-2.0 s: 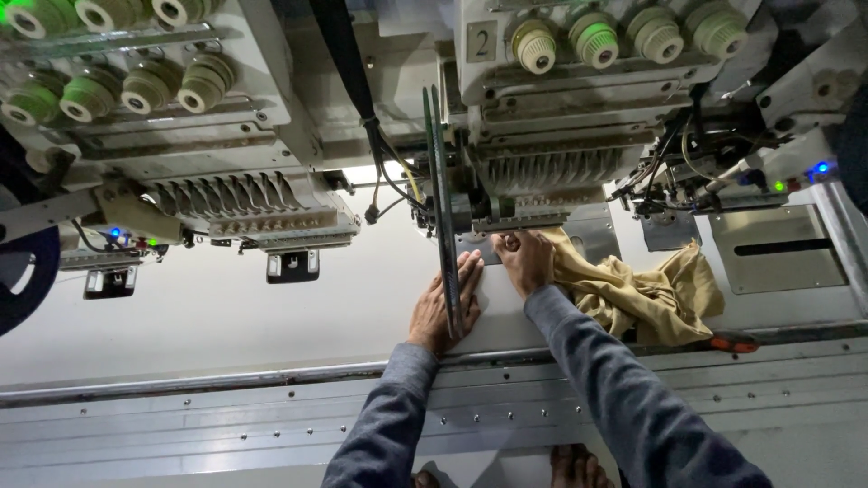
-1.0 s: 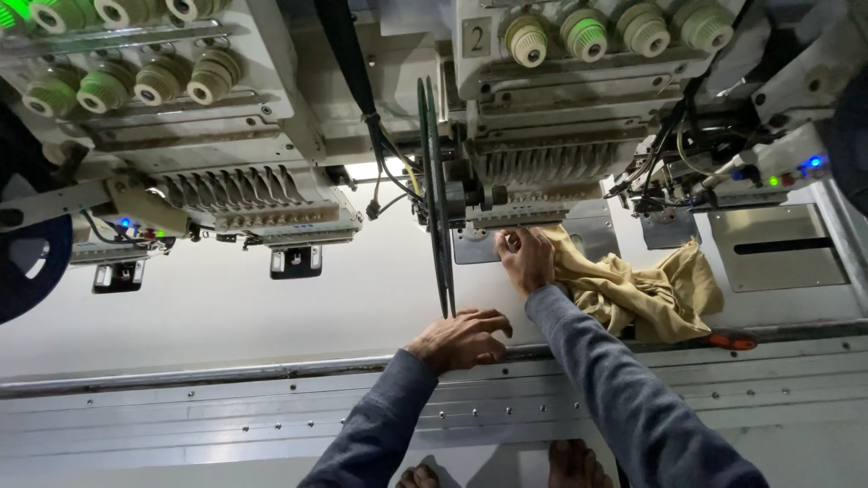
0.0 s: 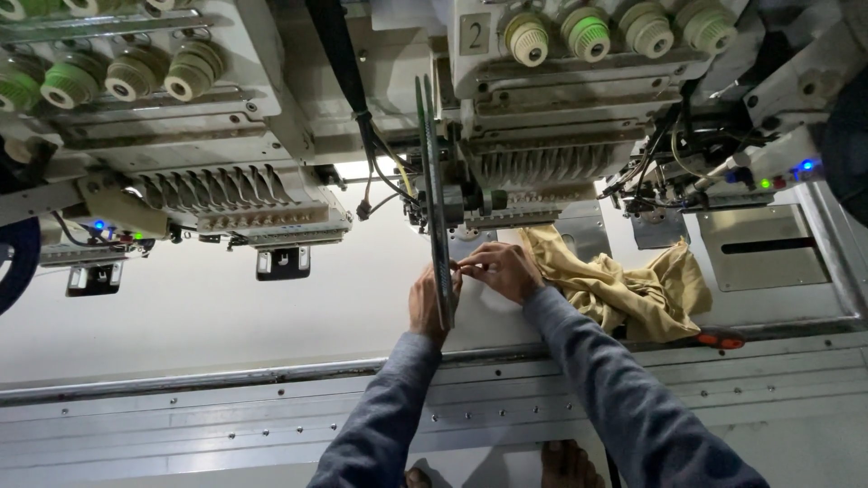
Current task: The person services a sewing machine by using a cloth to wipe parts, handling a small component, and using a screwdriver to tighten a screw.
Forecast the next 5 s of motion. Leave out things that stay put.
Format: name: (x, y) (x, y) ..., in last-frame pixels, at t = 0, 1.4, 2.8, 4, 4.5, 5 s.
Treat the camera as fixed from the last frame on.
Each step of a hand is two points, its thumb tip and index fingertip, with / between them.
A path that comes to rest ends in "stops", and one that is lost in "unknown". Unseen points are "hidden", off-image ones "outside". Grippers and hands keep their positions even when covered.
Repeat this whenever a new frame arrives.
left hand: (462, 270)/(459, 267) (458, 278)/(454, 278) (446, 271)/(430, 244) stops
right hand: (462, 270)/(461, 265) (451, 273)/(454, 272) (465, 247)/(460, 242) stops

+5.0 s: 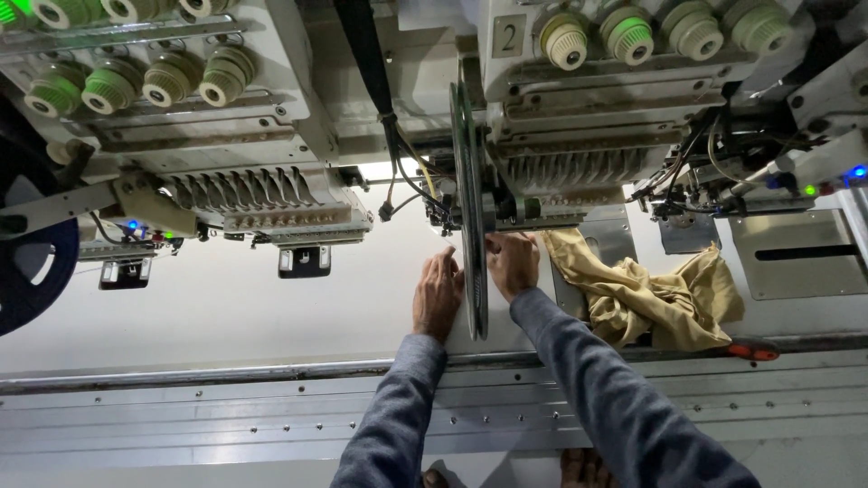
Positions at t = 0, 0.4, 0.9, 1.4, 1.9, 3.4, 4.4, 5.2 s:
left hand: (465, 271)/(455, 249) (465, 271)/(457, 251) (463, 272)/(463, 260) (462, 272)/(462, 259) (463, 272)/(462, 260) (463, 271)/(463, 262) (461, 274)/(462, 272) (471, 270)/(463, 273)
right hand: (490, 250)/(484, 245) (497, 246)/(484, 247) (491, 242)/(481, 246) (494, 249)/(487, 248) (499, 249)/(488, 243) (481, 246)/(478, 243) (472, 241)/(482, 245) (474, 241)/(480, 240)

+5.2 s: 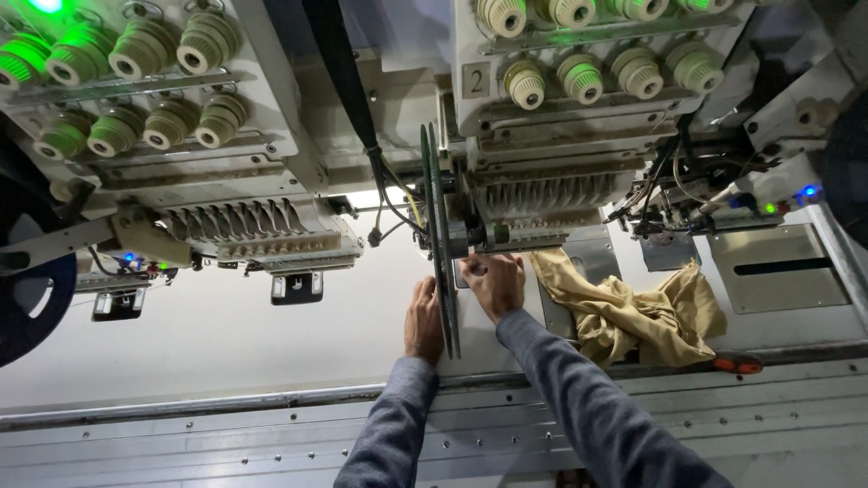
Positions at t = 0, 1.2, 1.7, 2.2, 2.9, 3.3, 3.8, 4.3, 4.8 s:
orange and black screwdriver: (731, 363) (731, 363) (731, 363) (731, 363) (731, 363) (731, 363) (627, 329) (558, 329) (547, 270)
yellow cloth: (632, 310) (632, 310) (632, 310) (632, 310) (632, 310) (665, 303) (650, 297) (690, 319) (690, 319)
left hand: (459, 293)/(451, 296) (458, 292)/(456, 291) (458, 292)/(456, 294) (459, 293)/(457, 291) (455, 292)/(455, 285) (457, 299)/(463, 288) (519, 326)/(518, 304) (536, 326)/(539, 310) (489, 284)/(514, 280)
right hand: (462, 265)/(468, 263) (466, 265)/(469, 264) (466, 265)/(469, 264) (466, 265)/(467, 262) (513, 285)/(509, 278) (572, 350)/(567, 300) (540, 319)/(536, 310) (467, 320)/(467, 302) (561, 284)/(564, 245)

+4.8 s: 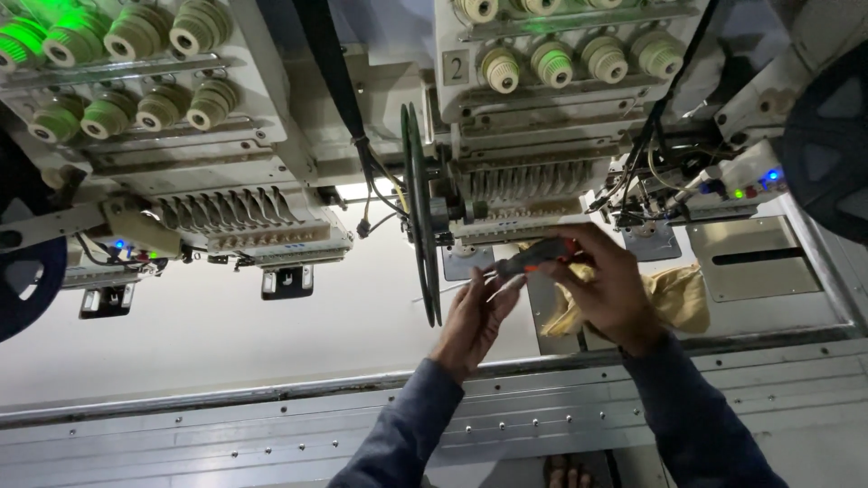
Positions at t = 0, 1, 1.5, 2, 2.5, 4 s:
orange and black screwdriver: (532, 258) (543, 234) (539, 229) (541, 229) (535, 235) (540, 223)
left hand: (476, 272)/(501, 268) (512, 245)/(513, 239) (509, 244)/(510, 239) (507, 246)/(510, 242) (501, 248)/(510, 244) (511, 246)/(513, 246)
right hand: (543, 267)/(545, 229) (524, 263)/(532, 193) (505, 252)/(519, 227) (507, 248)/(521, 224) (496, 255)/(513, 234) (507, 245)/(512, 236)

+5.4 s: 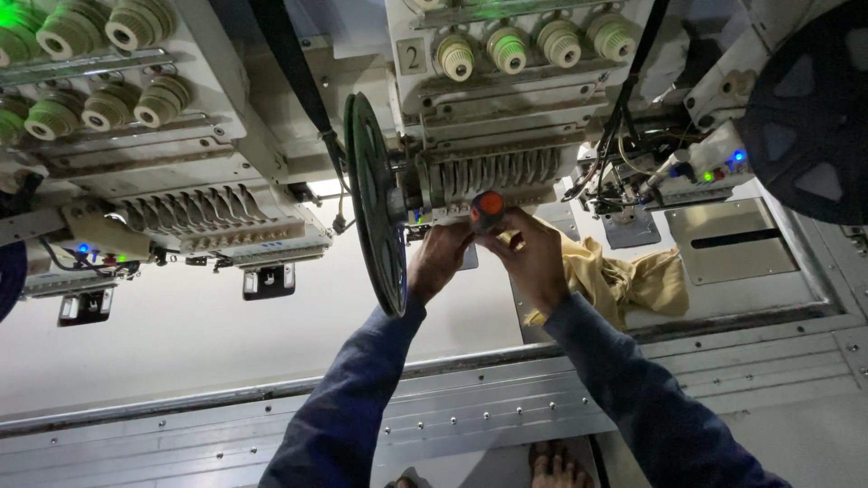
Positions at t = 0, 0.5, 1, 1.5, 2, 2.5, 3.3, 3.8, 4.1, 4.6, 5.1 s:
orange and black screwdriver: (486, 210) (511, 216) (501, 217) (503, 216) (494, 208) (490, 218) (499, 219) (466, 232) (457, 218) (455, 228) (450, 228)
left hand: (483, 231)/(481, 236) (489, 235)/(490, 231) (486, 232)/(490, 229) (485, 239)/(486, 233) (480, 235)/(484, 236) (480, 238)/(479, 237) (466, 242)/(468, 232) (448, 243)/(449, 235) stops
right hand: (474, 238)/(487, 226) (484, 235)/(489, 230) (482, 236)/(485, 229) (473, 235)/(482, 227) (479, 233)/(486, 230) (469, 236)/(483, 229) (461, 241)/(476, 238) (435, 240)/(441, 238) (436, 241)/(437, 237) (435, 241)/(438, 241) (426, 241)/(432, 243)

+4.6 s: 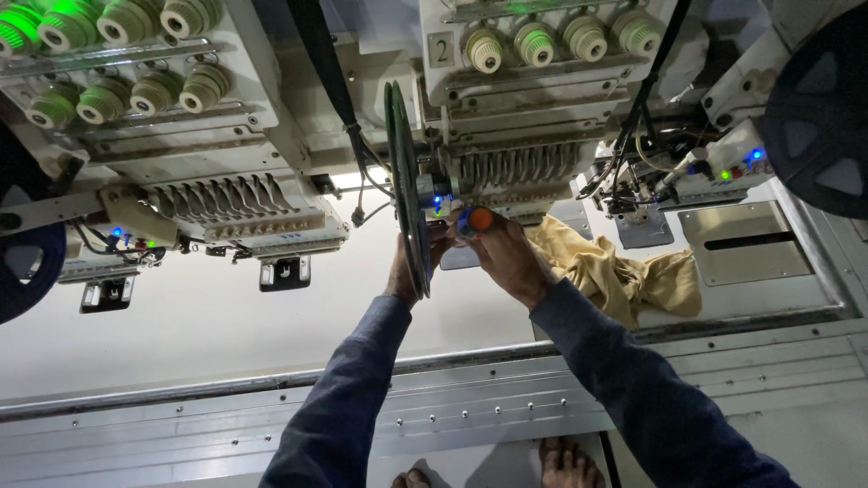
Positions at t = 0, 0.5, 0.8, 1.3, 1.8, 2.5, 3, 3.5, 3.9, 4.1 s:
right hand: (454, 233)/(457, 233) (446, 232)/(452, 235) (443, 236)/(456, 234) (442, 240)/(458, 235) (439, 233)/(457, 226) (437, 229)/(460, 224) (449, 233)/(452, 229) (451, 229)/(445, 226) (452, 228)/(458, 224) (453, 237)/(464, 224)

